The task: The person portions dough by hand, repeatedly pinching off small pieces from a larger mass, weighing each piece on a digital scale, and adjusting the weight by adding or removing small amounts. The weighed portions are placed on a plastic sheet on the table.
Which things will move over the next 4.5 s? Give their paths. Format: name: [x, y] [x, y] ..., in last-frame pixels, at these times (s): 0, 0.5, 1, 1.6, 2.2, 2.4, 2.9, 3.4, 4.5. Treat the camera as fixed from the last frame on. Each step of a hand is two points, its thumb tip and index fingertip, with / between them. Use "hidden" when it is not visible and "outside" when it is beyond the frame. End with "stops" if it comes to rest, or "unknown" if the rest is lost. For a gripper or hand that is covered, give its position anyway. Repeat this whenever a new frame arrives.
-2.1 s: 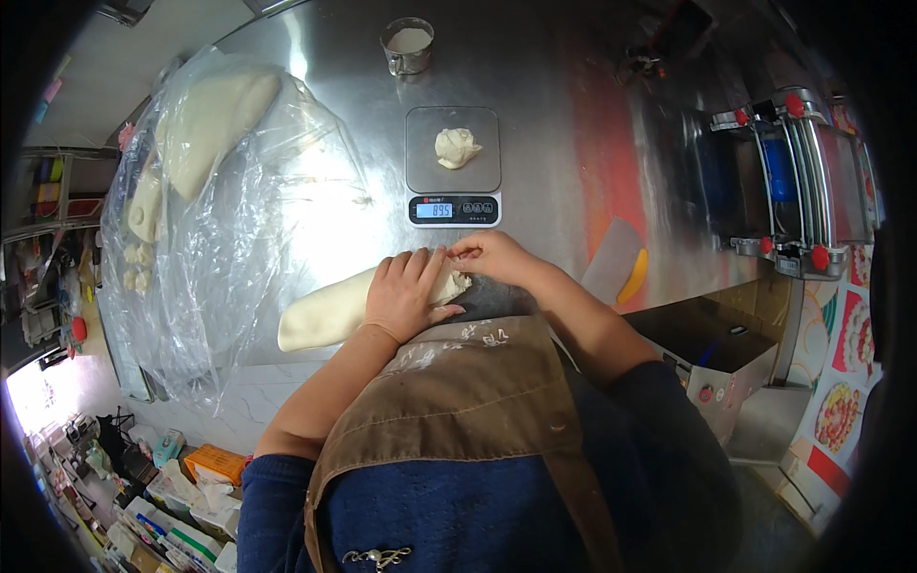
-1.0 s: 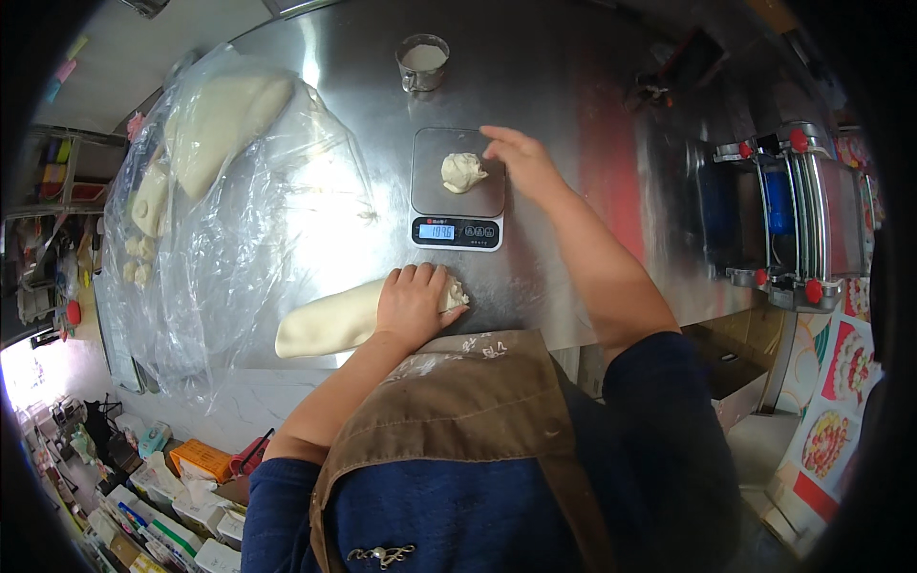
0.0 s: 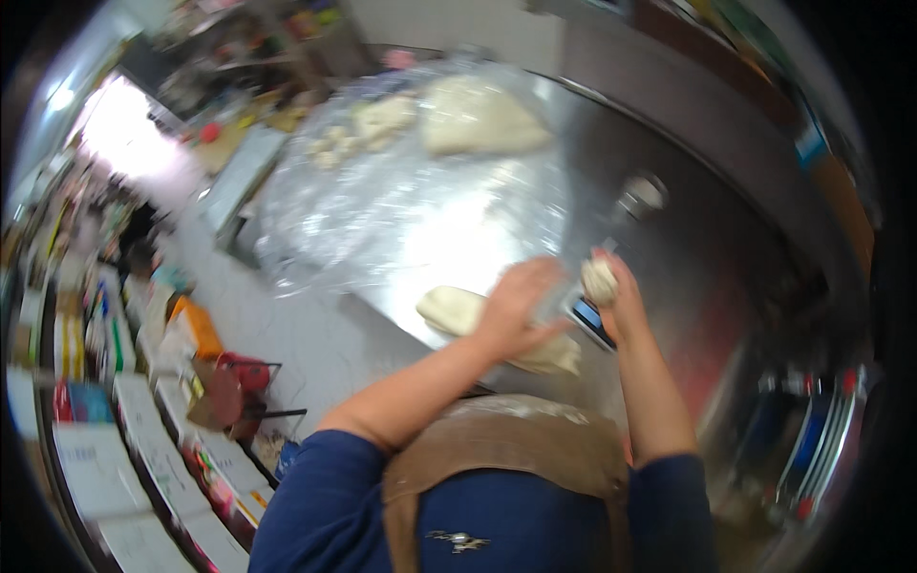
small dough portion: [598, 279] [508, 283] [407, 289] [343, 212] [307, 167] [307, 167] hidden hidden hidden
clear plastic sheet: [415, 179] [415, 179] [415, 179] [385, 189] [425, 192] stops
left hand: [561, 325]/[560, 276] [499, 291]/[494, 273] [374, 300]/[373, 248] [298, 237]/[316, 221] [328, 312]/[329, 294] [457, 339]/[469, 307] [539, 384]/[578, 356] [527, 399]/[542, 383] [535, 384]/[547, 371]
right hand: [612, 260]/[595, 253] [509, 240]/[475, 244] [423, 265]/[410, 268] [304, 182]/[310, 164] [464, 371]/[465, 357] [546, 390]/[572, 348] [526, 389]/[531, 374] [552, 372]/[515, 393] [540, 401]/[546, 398]

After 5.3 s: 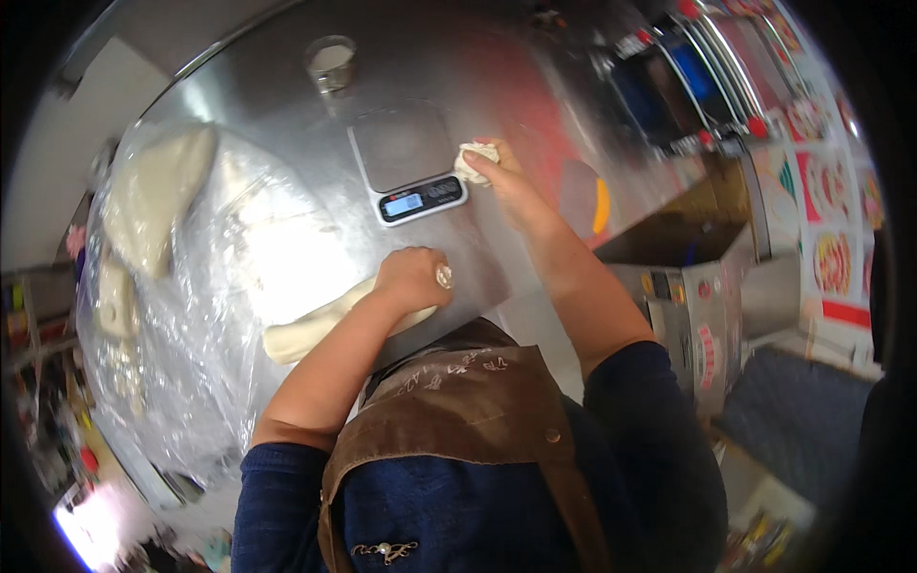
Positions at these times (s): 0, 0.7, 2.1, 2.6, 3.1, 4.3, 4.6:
long dough log: [355, 309] [365, 323] [395, 309] [395, 309] [395, 309] [364, 325] [366, 323]
small dough portion: [476, 162] [396, 148] [397, 146] [413, 143] [433, 152] [417, 141] [417, 141]
left hand: [443, 296]/[438, 274] [456, 295]/[440, 275] [396, 181]/[389, 142] [403, 155]/[405, 124] [420, 165]/[424, 135] [406, 306]/[395, 282] [409, 303]/[392, 277]
right hand: [466, 159]/[477, 136] [432, 146]/[433, 123] [401, 167]/[402, 141] [409, 151]/[413, 139] [439, 165]/[439, 161] [437, 288]/[433, 281] [442, 248]/[437, 238]

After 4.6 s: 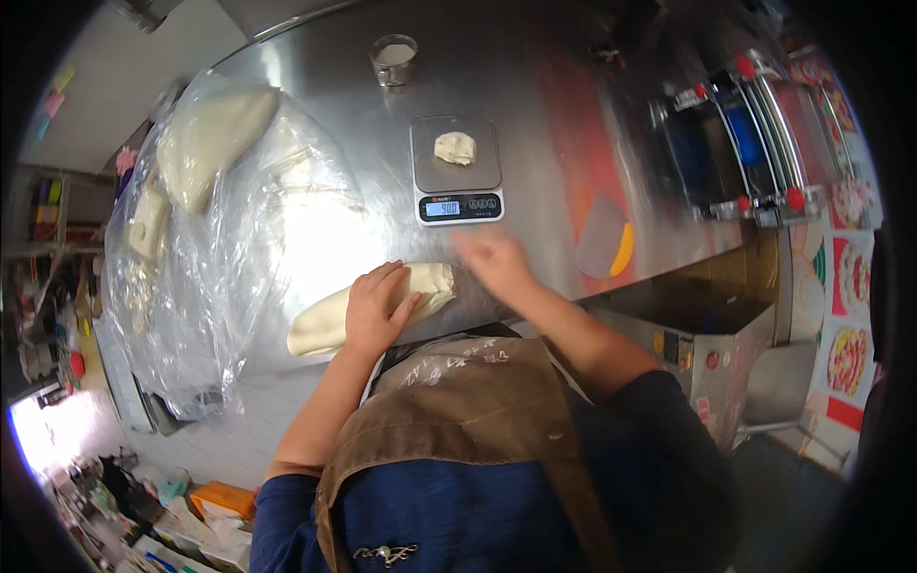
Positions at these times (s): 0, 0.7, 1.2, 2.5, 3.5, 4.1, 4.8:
long dough log: [370, 305] [376, 304] hidden [368, 299] [373, 316] [359, 286] [355, 292]
small dough portion: [456, 148] [395, 182] hidden [149, 329] stops
clear plastic sheet: [229, 236] [221, 250] [184, 284] [230, 252] stops
left hand: [413, 296]/[404, 268] [244, 382]/[223, 376] [165, 396]/[161, 367] [446, 303]/[437, 246] [446, 325]/[458, 289] [440, 281]/[437, 269] [433, 290]/[435, 269]
right hand: [456, 253]/[455, 243] [373, 156]/[384, 175] [166, 346]/[153, 333] [445, 299]/[441, 275] [444, 338]/[439, 340] [459, 283]/[458, 271] [531, 166]/[558, 151]

